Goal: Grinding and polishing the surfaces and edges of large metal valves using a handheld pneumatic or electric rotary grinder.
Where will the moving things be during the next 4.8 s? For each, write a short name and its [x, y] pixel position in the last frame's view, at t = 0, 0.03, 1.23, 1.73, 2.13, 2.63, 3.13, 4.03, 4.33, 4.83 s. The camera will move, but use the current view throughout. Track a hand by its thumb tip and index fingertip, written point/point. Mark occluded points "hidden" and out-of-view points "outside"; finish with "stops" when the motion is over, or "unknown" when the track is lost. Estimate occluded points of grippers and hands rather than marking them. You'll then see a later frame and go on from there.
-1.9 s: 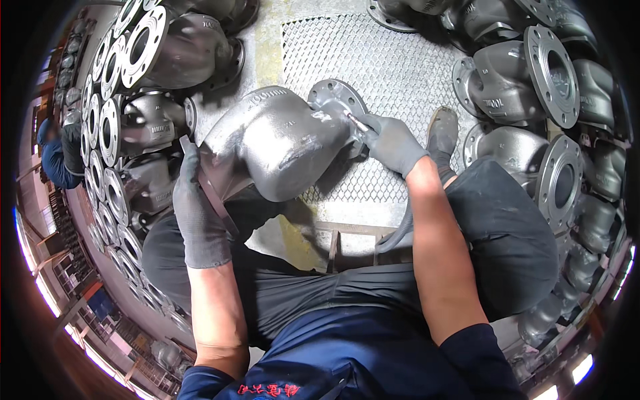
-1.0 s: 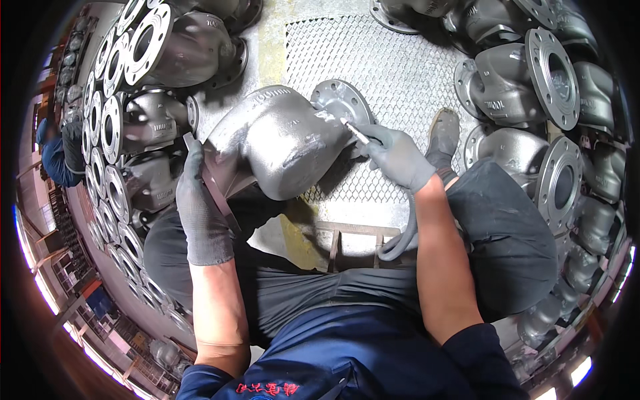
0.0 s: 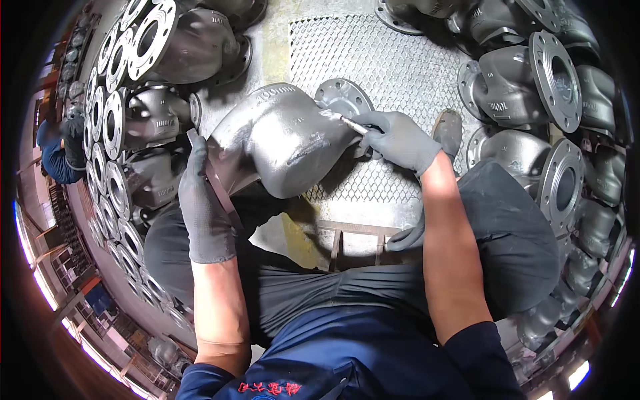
large flanged metal valve body: [283, 141] [283, 141] [282, 142] [284, 141] [277, 136] [278, 131] [279, 127] [278, 121] stops
pneumatic rotary grinder with pink tip: [358, 128] [358, 128] [333, 156] [345, 145] [320, 143] [316, 134] [334, 128] [319, 124] [333, 124] [325, 127]
left hand: [197, 138]/[210, 129] [198, 138]/[211, 130] [220, 155]/[217, 149] [227, 139]/[219, 137] [218, 128]/[207, 128] [223, 123]/[212, 126] [219, 116]/[209, 126] [219, 109]/[203, 113] [219, 109]/[199, 107] [217, 105]/[220, 111]
right hand: [371, 137]/[350, 123] [371, 137]/[349, 123] [339, 170]/[330, 140] [346, 161]/[339, 132] [328, 155]/[311, 128] [331, 142]/[307, 124] [334, 138]/[334, 110] [319, 136]/[321, 107] [328, 138]/[332, 110] [326, 142]/[329, 113]

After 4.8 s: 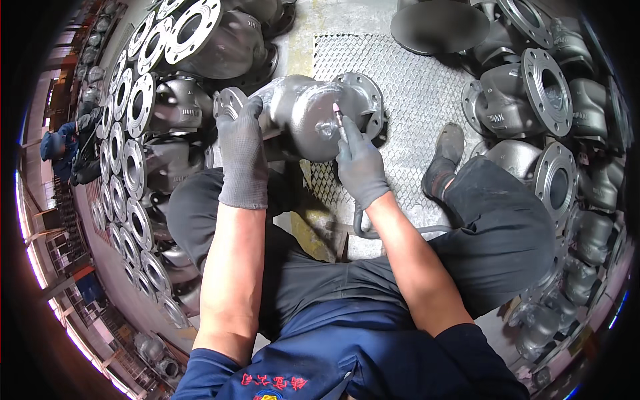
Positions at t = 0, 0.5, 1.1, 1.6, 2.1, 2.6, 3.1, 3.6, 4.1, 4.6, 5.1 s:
large flanged metal valve body: [303, 117] [303, 117] [304, 117] [307, 116] [313, 111] [305, 115] [312, 134] [305, 151] [303, 150] [306, 134] [311, 124]
pneumatic rotary grinder with pink tip: [342, 130] [341, 142] [342, 152] [337, 144] [391, 134] [404, 123] [404, 131] [383, 136] [401, 136] [410, 136] [399, 161]
left hand: [254, 94]/[253, 103] [256, 99]/[250, 101] [258, 97]/[252, 98] [254, 98]/[248, 95] [296, 146]/[244, 97] [286, 181]/[246, 129] [258, 161]/[230, 117] [251, 158]/[226, 138] [242, 142]/[237, 133] [242, 103]/[244, 113] [265, 99]/[252, 101]
right hand: [342, 143]/[346, 118] [340, 155]/[344, 128] [337, 166]/[342, 140] [338, 158]/[341, 131] [389, 145]/[392, 126] [407, 129]/[403, 115] [406, 138]/[403, 124] [383, 146]/[379, 130] [404, 146]/[400, 127] [411, 147]/[410, 130] [402, 166]/[397, 156]

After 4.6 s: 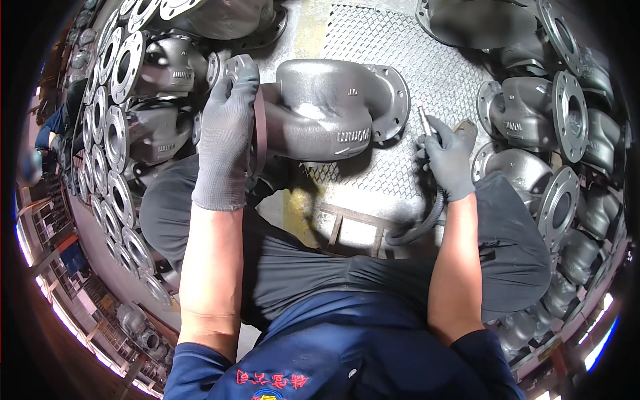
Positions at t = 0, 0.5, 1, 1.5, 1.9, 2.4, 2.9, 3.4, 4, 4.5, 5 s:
large flanged metal valve body: [318, 110] [329, 100] [333, 97] [350, 139] [371, 170] [342, 184] [380, 145] [409, 83] [392, 80] [336, 124] [327, 138]
pneumatic rotary grinder with pink tip: [426, 126] [407, 148] [423, 129] [542, 131] [508, 87] [510, 102] [574, 132] [557, 138] [535, 136] [485, 104] [409, 118]
left hand: [247, 67]/[246, 78] [279, 65]/[259, 65] [291, 60]/[260, 55] [339, 182]/[366, 134] [366, 199]/[409, 186] [343, 212]/[392, 188] [420, 105]/[420, 88] [401, 140]/[392, 102] [379, 127]/[378, 126] [282, 144]/[286, 148] [333, 165]/[317, 133]
right hand: [426, 138]/[426, 119] [410, 154]/[405, 142] [425, 139]/[426, 123] [540, 145]/[545, 114] [506, 99]/[511, 70] [509, 118]/[512, 83] [563, 151]/[567, 116] [554, 151]/[563, 126] [533, 160]/[540, 127] [486, 134]/[492, 89] [385, 133]/[391, 112]

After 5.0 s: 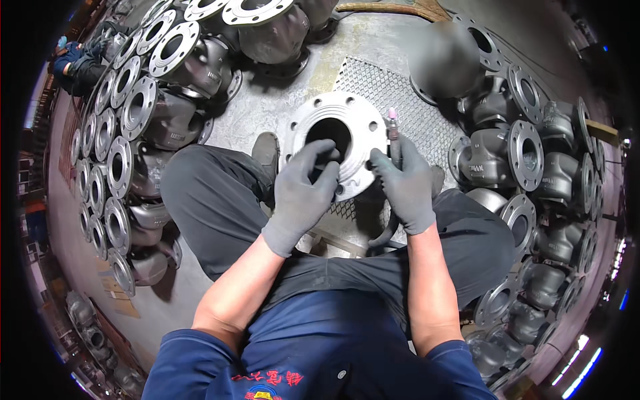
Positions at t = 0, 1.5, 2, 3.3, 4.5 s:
large flanged metal valve body: [335, 148] [391, 157] [386, 156] [356, 151] [334, 127]
pneumatic rotary grinder with pink tip: [395, 142] [435, 162] [426, 158] [428, 132] [414, 154]
left hand: [336, 168]/[328, 143] [369, 131]/[371, 127] [370, 129]/[373, 128] [306, 128]/[303, 142] [301, 152]/[291, 117]
right hand: [377, 150]/[382, 138] [450, 169]/[435, 158] [439, 168]/[431, 168] [420, 141]/[416, 140] [411, 167]/[413, 151]

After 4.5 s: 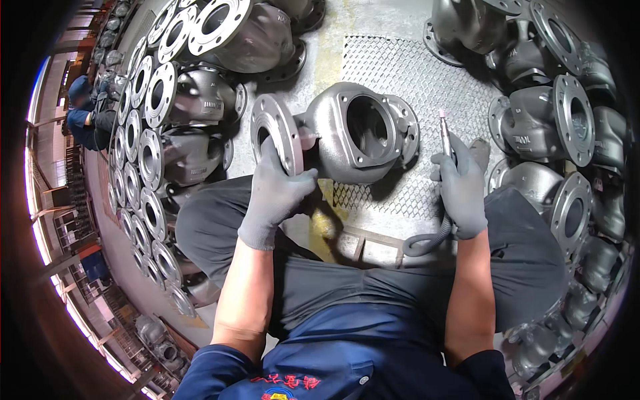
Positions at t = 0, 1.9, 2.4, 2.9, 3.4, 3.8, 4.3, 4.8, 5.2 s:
large flanged metal valve body: [342, 133] [337, 138] [332, 137] [338, 119] [337, 115] [327, 155] [321, 155] [317, 152] [316, 147]
pneumatic rotary grinder with pink tip: [446, 140] [430, 152] [427, 149] [439, 148] [451, 140] [430, 164] [427, 169] [414, 163] [411, 150]
left hand: [312, 172]/[291, 134] [284, 189]/[269, 160] [283, 187]/[272, 166] [302, 142]/[285, 137] [313, 174]/[295, 142] [291, 191]/[275, 170] [297, 187]/[277, 163] [293, 177]/[274, 160] [295, 167]/[274, 158]
right hand: [444, 158]/[445, 135] [435, 167]/[431, 151] [431, 163]/[430, 145] [435, 160]/[438, 145] [449, 153]/[450, 135] [436, 173]/[426, 155] [431, 176]/[422, 168] [418, 168]/[410, 155] [415, 157]/[409, 142]

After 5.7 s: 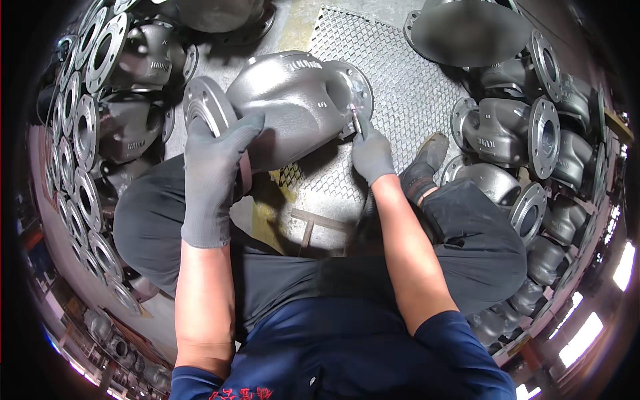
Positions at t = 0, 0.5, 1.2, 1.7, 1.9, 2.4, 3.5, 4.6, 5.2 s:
large flanged metal valve body: [283, 110] [290, 105] [292, 103] [293, 101] [294, 100] [299, 103] [299, 103] [298, 103] [289, 112]
pneumatic rotary grinder with pink tip: [357, 126] [347, 113] [340, 121] [354, 120] [369, 131] [369, 136] [363, 136] [364, 138] [394, 120]
left hand: [256, 112]/[244, 107] [245, 108]/[240, 109] [246, 110]/[238, 112] [253, 108]/[244, 105] [263, 105]/[251, 98] [263, 104]/[255, 97] [258, 107]/[251, 103] [254, 108]/[247, 104] [274, 190]/[243, 143]
right hand: [357, 136]/[358, 116] [344, 129]/[349, 106] [334, 143]/[344, 110] [353, 133]/[355, 109] [369, 144]/[368, 123] [372, 148]/[366, 134] [368, 144]/[362, 130] [371, 148]/[362, 134] [391, 131]/[393, 112]

